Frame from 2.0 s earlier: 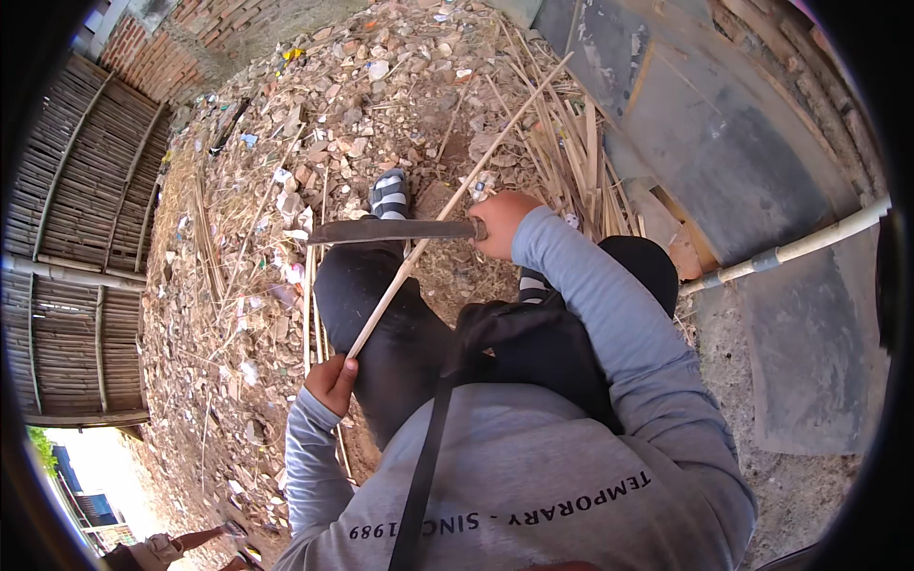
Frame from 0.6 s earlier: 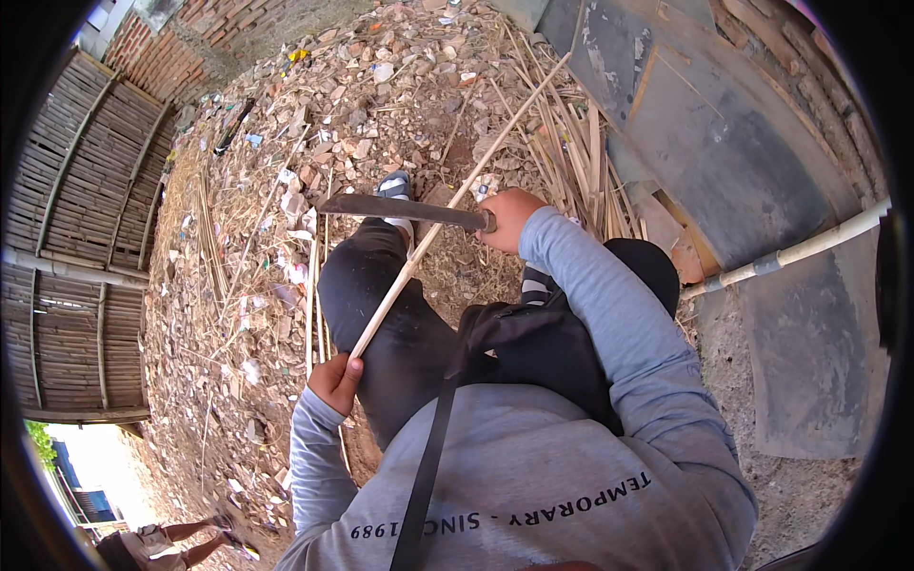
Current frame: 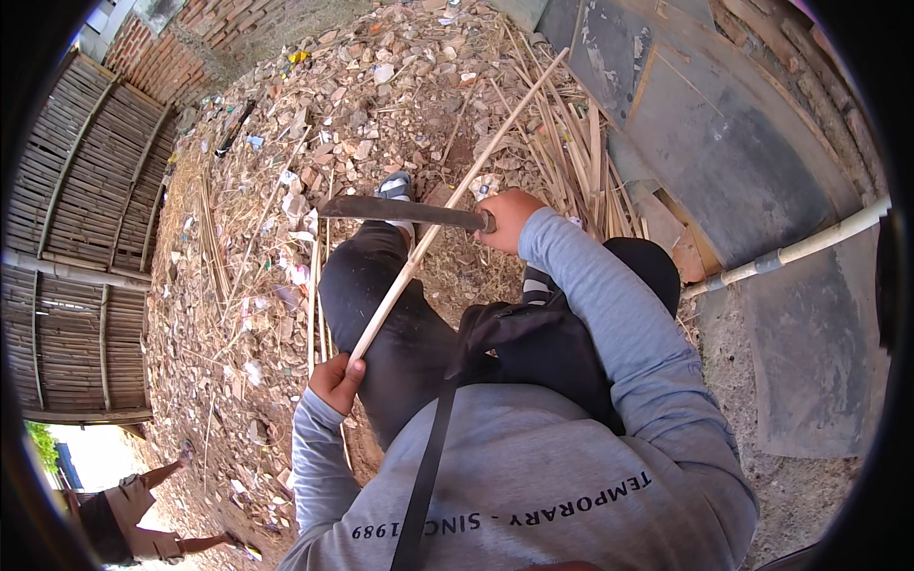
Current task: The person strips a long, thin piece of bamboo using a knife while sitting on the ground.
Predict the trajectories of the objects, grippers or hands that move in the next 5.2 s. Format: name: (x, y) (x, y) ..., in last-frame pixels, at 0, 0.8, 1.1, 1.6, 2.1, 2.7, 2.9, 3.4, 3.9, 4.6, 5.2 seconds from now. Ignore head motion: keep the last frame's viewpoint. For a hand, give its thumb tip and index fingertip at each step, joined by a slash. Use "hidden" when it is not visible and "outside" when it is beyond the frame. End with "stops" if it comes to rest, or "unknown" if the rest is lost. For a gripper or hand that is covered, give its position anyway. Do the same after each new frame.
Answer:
long dark-bladed knife: (418, 213) (417, 210) (420, 213) (429, 191) (435, 190) (437, 189) (436, 189) (435, 186) (432, 185) (431, 189) (426, 210)
right hand: (480, 237)/(485, 221) (480, 235)/(484, 221) (484, 235)/(488, 221) (495, 223)/(501, 213) (496, 221)/(506, 211) (497, 220)/(506, 209) (496, 220)/(506, 210) (490, 226)/(501, 212) (488, 226)/(498, 214) (492, 226)/(499, 212) (490, 235)/(495, 220)

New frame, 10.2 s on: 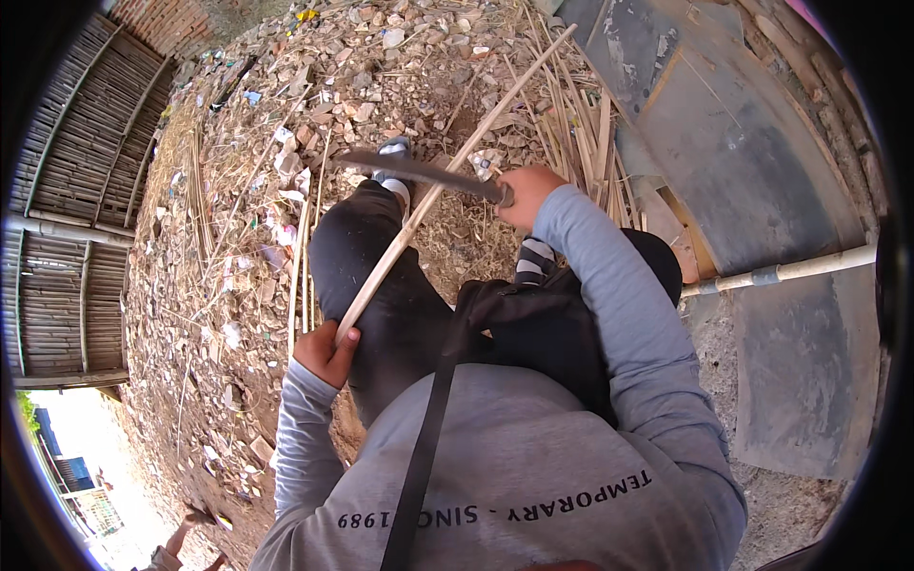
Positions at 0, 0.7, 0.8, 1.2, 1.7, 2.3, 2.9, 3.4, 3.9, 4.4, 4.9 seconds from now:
long thin bamboo strip: (421, 210) (424, 207) (424, 205) (426, 207) (426, 202) (425, 200) (423, 199) (424, 196) (424, 196) (424, 195) (403, 198)
long dark-bladed knife: (430, 174) (439, 162) (444, 150) (435, 168) (435, 162) (432, 162) (431, 161) (429, 158) (430, 157) (429, 159) (422, 175)

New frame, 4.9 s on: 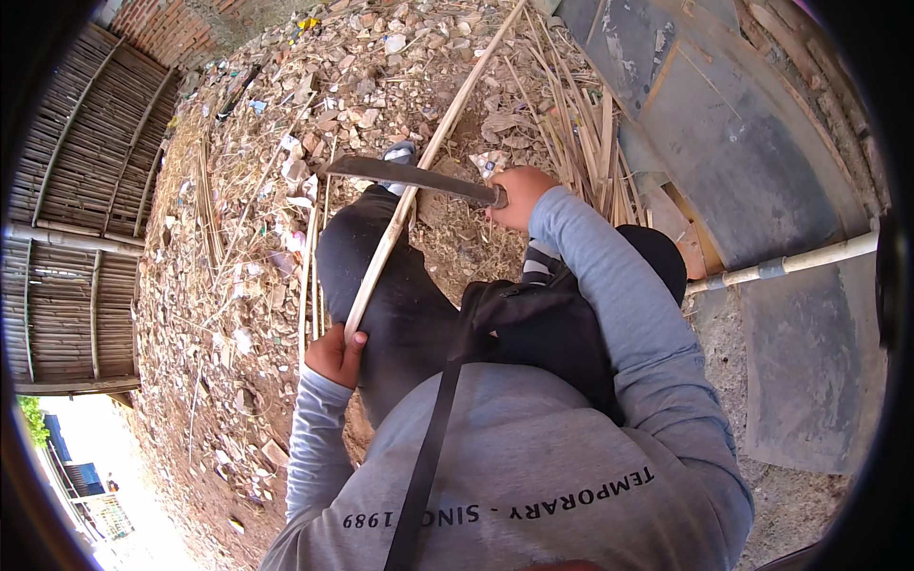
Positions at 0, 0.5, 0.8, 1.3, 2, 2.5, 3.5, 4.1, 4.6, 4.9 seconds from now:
long thin bamboo strip: (406, 201) (409, 208) (410, 219) (438, 232) (435, 234) (430, 222) (444, 240) (443, 232) stops
long dark-bladed knife: (424, 178) (427, 190) (428, 200) (433, 181) (420, 211) (444, 161) (444, 171) (430, 192) (438, 183) (443, 164)
right hand: (490, 213)/(498, 198) (496, 214)/(505, 196) (496, 223)/(506, 204) (498, 211)/(510, 195) (492, 227)/(497, 212) (499, 207)/(510, 195) (504, 210)/(506, 194) (501, 217)/(512, 201) (502, 213)/(513, 198) (505, 206)/(515, 190)

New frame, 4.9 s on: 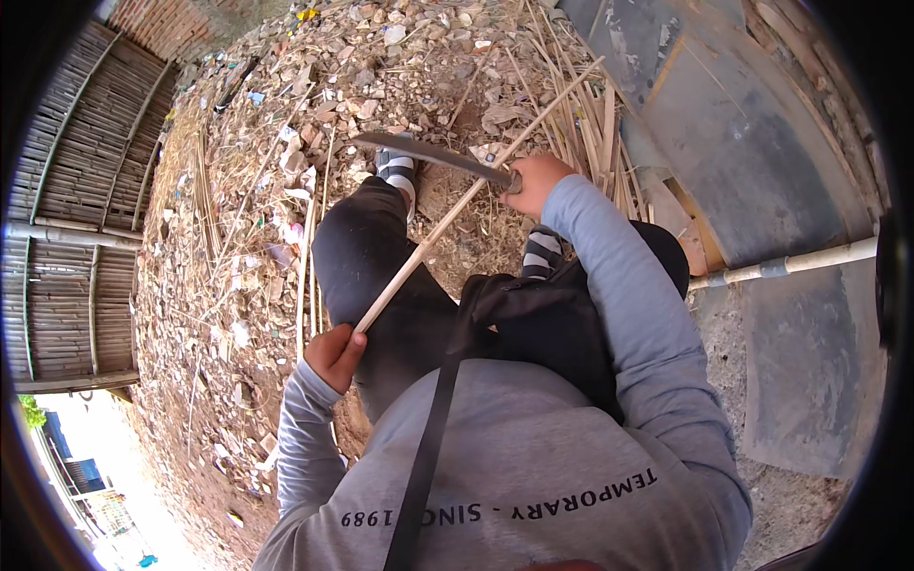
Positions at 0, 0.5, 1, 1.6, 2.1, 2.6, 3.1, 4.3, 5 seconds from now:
long dark-bladed knife: (443, 157) (433, 176) (433, 176) (432, 177) (433, 176) (437, 176) (476, 116) (441, 173) (469, 124)
right hand: (505, 200)/(515, 184) (499, 205)/(506, 192) (499, 204)/(508, 194) (500, 205)/(507, 195) (500, 205)/(509, 196) (503, 201)/(510, 189) (514, 183)/(528, 170) (504, 208)/(518, 192) (512, 188)/(529, 165)

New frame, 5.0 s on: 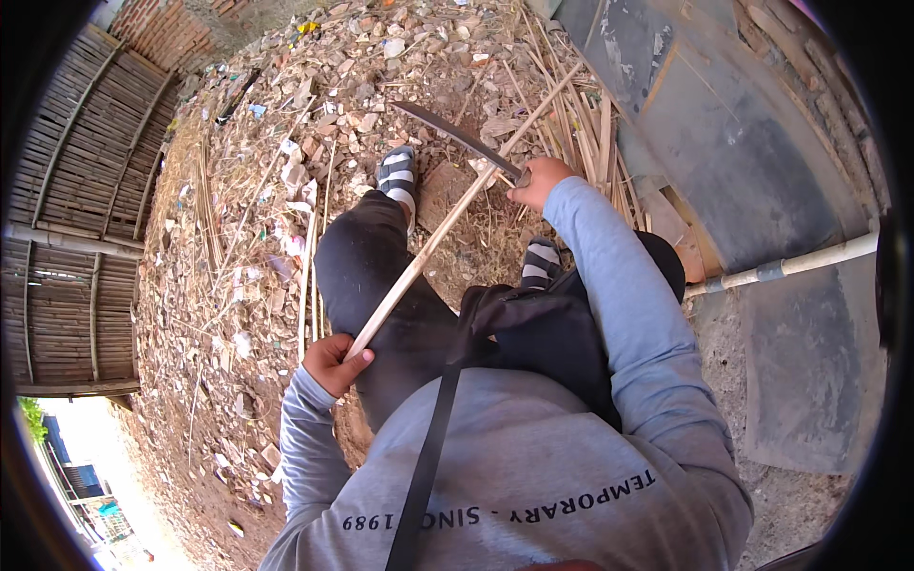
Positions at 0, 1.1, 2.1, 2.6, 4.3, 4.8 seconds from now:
long dark-bladed knife: (466, 138) (451, 157) (451, 154) (449, 153) (448, 155) (448, 170)
right hand: (508, 200)/(524, 177) (505, 209)/(516, 193) stops

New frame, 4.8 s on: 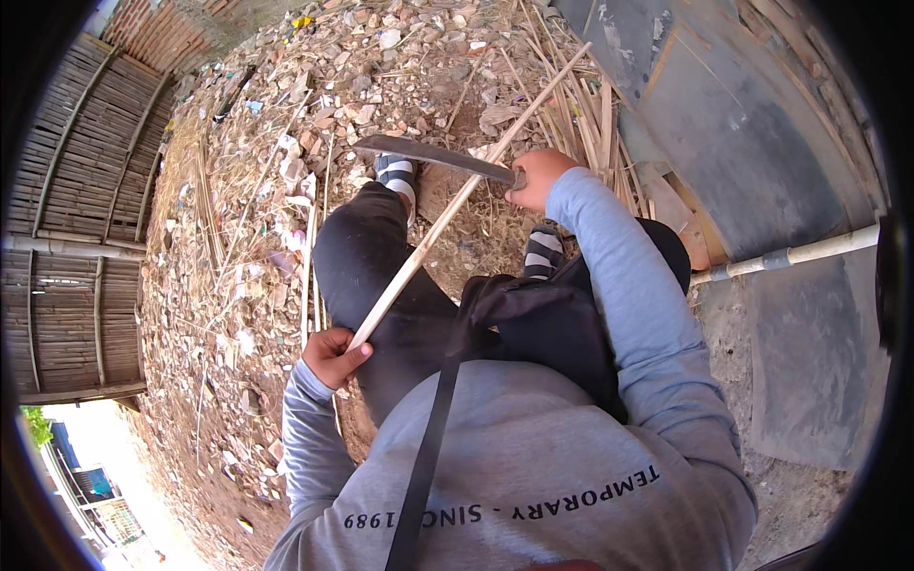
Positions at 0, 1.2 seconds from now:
long dark-bladed knife: (447, 158) (437, 181)

